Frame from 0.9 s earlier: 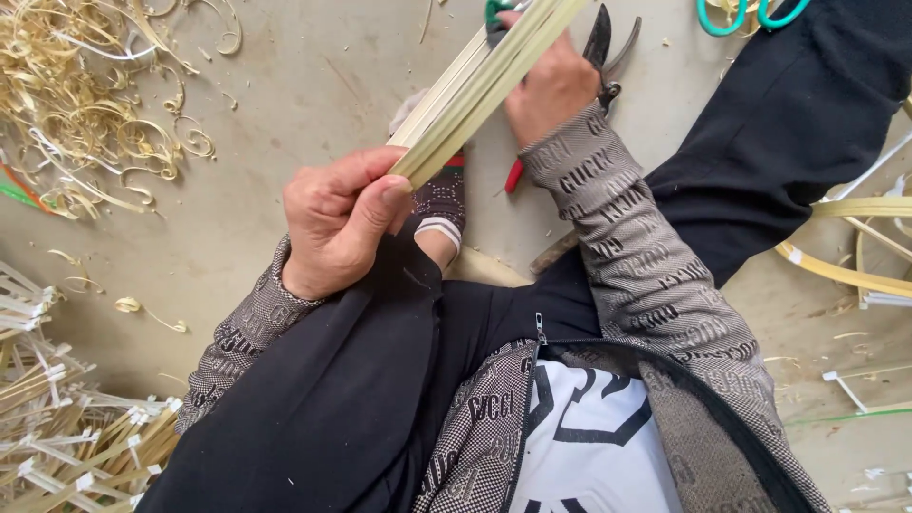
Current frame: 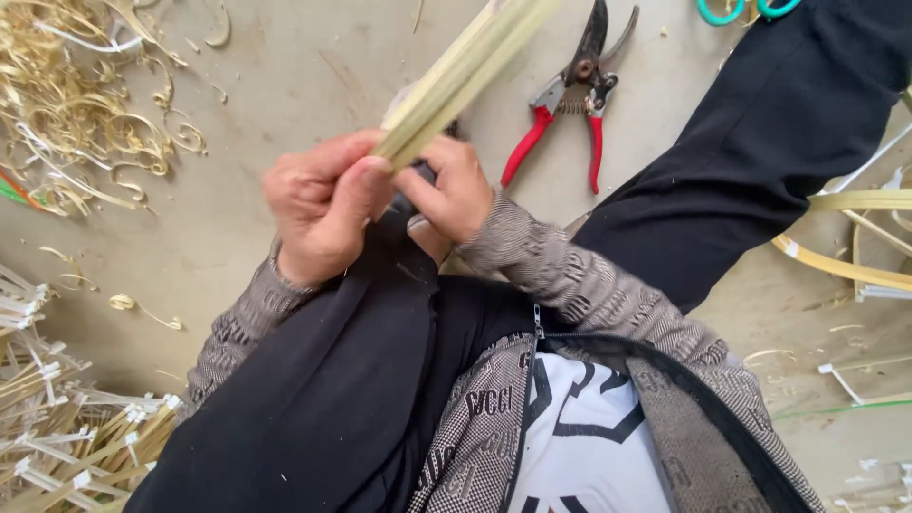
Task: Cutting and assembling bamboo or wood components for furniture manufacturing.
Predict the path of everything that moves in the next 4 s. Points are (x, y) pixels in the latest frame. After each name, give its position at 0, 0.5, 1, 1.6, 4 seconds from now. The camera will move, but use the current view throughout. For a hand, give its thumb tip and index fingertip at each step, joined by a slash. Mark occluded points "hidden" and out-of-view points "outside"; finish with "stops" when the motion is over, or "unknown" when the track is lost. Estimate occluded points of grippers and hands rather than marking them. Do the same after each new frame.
U-shaped bamboo frame with white crossbar: (463, 78) (505, 72) (567, 89) (632, 67) hidden
small black hand tool with green part: (428, 168) (524, 186) (549, 227) (625, 221) hidden
left hand: (371, 162)/(390, 144) (181, 156)/(253, 198) (317, 83)/(367, 59) (392, 102)/(446, 73) unknown
right hand: (408, 155)/(400, 123) (528, 165)/(514, 131) (504, 224)/(524, 187) (595, 212)/(625, 192) (826, 61)/(876, 2)

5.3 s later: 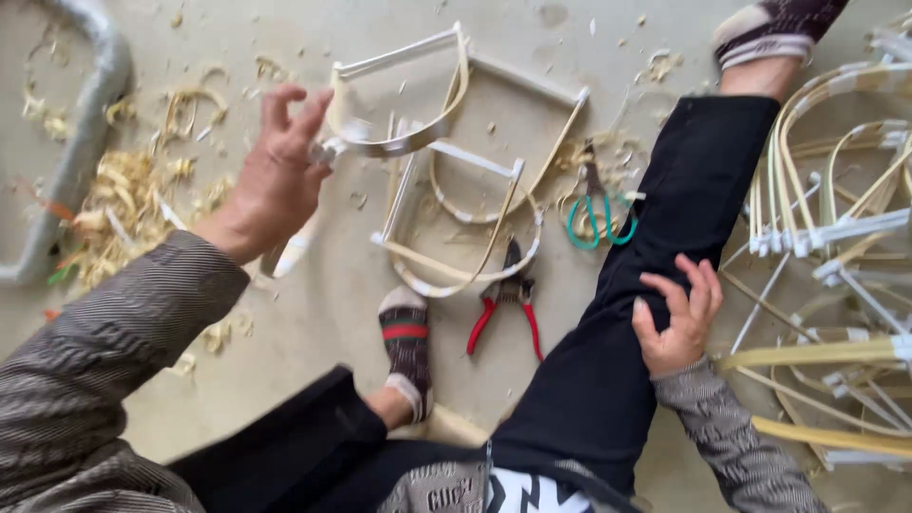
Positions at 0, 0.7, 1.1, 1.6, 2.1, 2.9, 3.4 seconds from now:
U-shaped bamboo frame with white crossbar: (399, 93) (236, 351) (363, 300) (288, 299) (387, 305) (434, 310) hidden
left hand: (317, 168)/(326, 101) (229, 277)/(221, 256) (234, 246)/(235, 224) (242, 236)/(250, 217) (320, 218)/(322, 190) (344, 240)/(358, 229) (364, 213)/(356, 219)
right hand: (639, 307)/(646, 283) (483, 329)/(476, 298) (418, 292)/(409, 277) (454, 278)/(424, 273) (423, 395)/(425, 385) (479, 371)/(482, 353) outside/(899, 399)

